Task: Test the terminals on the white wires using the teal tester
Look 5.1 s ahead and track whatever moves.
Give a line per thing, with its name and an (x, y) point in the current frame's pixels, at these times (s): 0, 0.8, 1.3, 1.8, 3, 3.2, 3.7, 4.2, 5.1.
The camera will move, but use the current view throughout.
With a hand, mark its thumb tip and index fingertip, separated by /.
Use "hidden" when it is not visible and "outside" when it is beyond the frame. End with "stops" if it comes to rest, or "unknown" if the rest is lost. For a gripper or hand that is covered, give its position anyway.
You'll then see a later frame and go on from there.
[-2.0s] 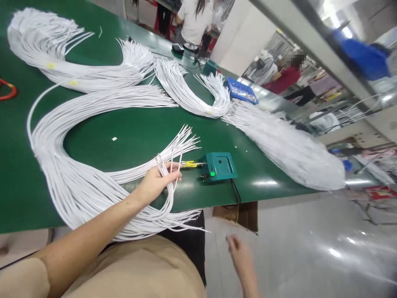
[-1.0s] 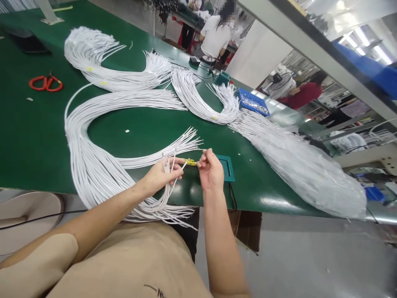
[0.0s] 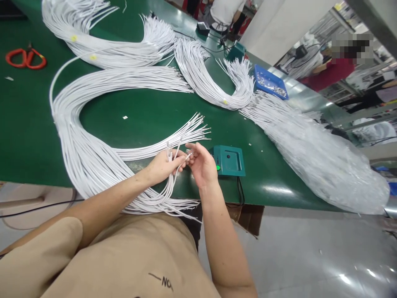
left hand: (190, 158)/(186, 163) (187, 155)/(184, 159) (187, 154)/(184, 158) (188, 157)/(189, 149) stops
right hand: (196, 144)/(189, 147) (192, 150)/(188, 147) (192, 152)/(188, 153) (189, 156)/(184, 159) (191, 147)/(189, 150) (193, 150)/(191, 153) (200, 153)/(196, 152) (195, 150)/(192, 152) (191, 149)/(190, 155)

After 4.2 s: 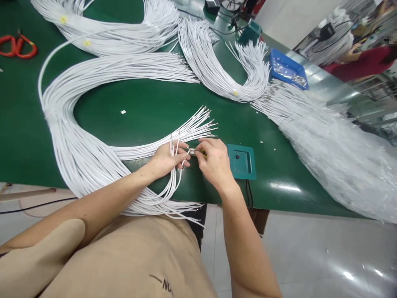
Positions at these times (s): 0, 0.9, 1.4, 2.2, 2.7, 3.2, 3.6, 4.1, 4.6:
bunch of white wires: (173, 164) (173, 164) (174, 163) (170, 163) (170, 171) (168, 174) (169, 170) stops
single white wire: hidden hidden hidden hidden hidden (185, 178) (179, 175) (179, 173) (178, 172)
left hand: (189, 155)/(187, 148) (192, 155)/(189, 148) (188, 155)/(187, 146) (187, 155)/(185, 145) (187, 163)/(188, 156) (188, 166)/(189, 159) (189, 168)/(186, 152) (188, 167)/(186, 148) (184, 166)/(186, 143)
right hand: (199, 150)/(195, 153) (194, 149)/(193, 156) (207, 153)/(202, 153) (187, 170)/(183, 171) (181, 203)/(178, 206) (186, 156)/(189, 163) (186, 153)/(186, 156) (191, 145)/(184, 149) (191, 151)/(185, 151)

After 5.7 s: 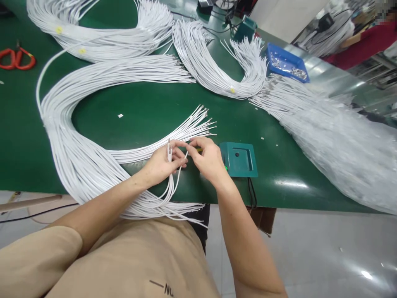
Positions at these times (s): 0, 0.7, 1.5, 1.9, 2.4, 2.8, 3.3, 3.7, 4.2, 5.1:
bunch of white wires: (170, 166) (172, 164) (166, 169) (166, 175) (167, 172) (170, 164) (171, 164) (162, 171) (166, 177) (157, 174)
single white wire: (181, 166) (181, 167) (178, 165) (178, 175) (180, 171) (181, 165) (181, 166) (174, 169) hidden hidden
left hand: (190, 161)/(187, 148) (189, 159)/(186, 146) (185, 161)/(184, 142) (187, 169)/(186, 151) (187, 166)/(186, 150) (188, 160)/(185, 146) (188, 161)/(186, 148) (180, 165)/(181, 154) (181, 174)/(179, 166) (175, 167)/(175, 155)
right hand: (190, 146)/(189, 151) (205, 153)/(200, 152) (180, 174)/(175, 173) (191, 153)/(191, 156) (196, 153)/(194, 157) (204, 155)/(201, 155) (207, 150)/(202, 145) (170, 190)/(163, 187) (182, 192)/(180, 197) (181, 169)/(181, 172)

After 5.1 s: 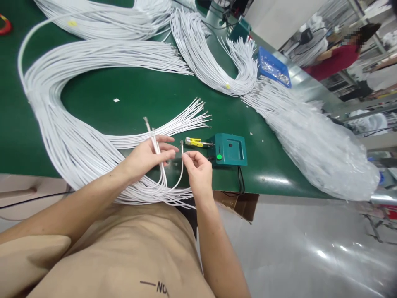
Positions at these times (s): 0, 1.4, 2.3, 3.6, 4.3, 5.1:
bunch of white wires: (159, 158) (162, 157) (162, 159) (163, 158) (165, 151) (168, 151)
single white wire: (182, 166) (175, 160) (176, 153) (175, 154) (178, 153) (180, 155)
left hand: (178, 151)/(176, 142) (184, 152)/(181, 151) (179, 151)/(181, 143) (182, 151)/(184, 138) (186, 145)/(186, 134) (188, 147)/(185, 136)
right hand: (183, 154)/(182, 158) (187, 144)/(183, 143) (184, 148)/(187, 153) (184, 147)/(181, 146) (198, 141)/(196, 136) (206, 141)/(202, 139)

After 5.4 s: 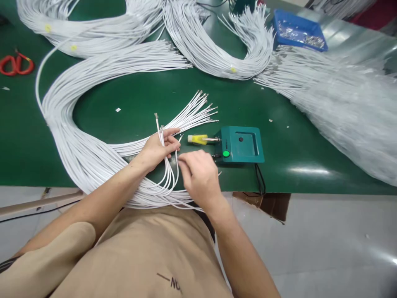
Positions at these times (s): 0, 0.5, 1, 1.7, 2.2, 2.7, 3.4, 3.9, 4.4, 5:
bunch of white wires: (165, 154) (164, 157) (169, 154) (169, 151) (165, 155) (172, 170) (169, 163) (166, 165) stops
left hand: (184, 145)/(182, 132) (185, 149)/(186, 137) (189, 145)/(188, 136) (186, 144)/(186, 135) (186, 149)/(186, 141) (192, 163)/(192, 153) (186, 165)/(183, 145) (188, 167)/(183, 144) (188, 168)/(183, 144) (185, 163)/(182, 144)
right hand: (182, 161)/(180, 163) (190, 140)/(185, 138) (206, 140)/(203, 141) (201, 141)/(197, 140) (176, 175)/(171, 177) (182, 190)/(182, 191) (187, 169)/(184, 173) (191, 149)/(185, 154) (202, 141)/(194, 145) (187, 152)/(183, 154)

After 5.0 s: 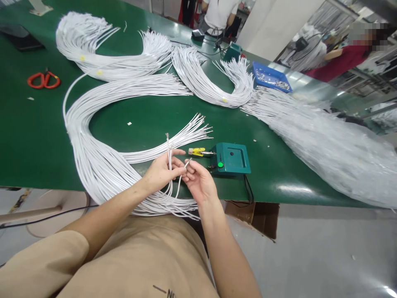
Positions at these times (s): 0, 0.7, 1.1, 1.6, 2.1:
left hand: (187, 170)/(185, 154) (186, 168)/(189, 153) (185, 168)/(190, 153) (184, 163)/(189, 153) (186, 162)/(188, 151)
right hand: (190, 161)/(187, 162) (189, 162)/(190, 164) (192, 158)/(188, 157) (191, 157)/(187, 162) (188, 153)/(187, 158)

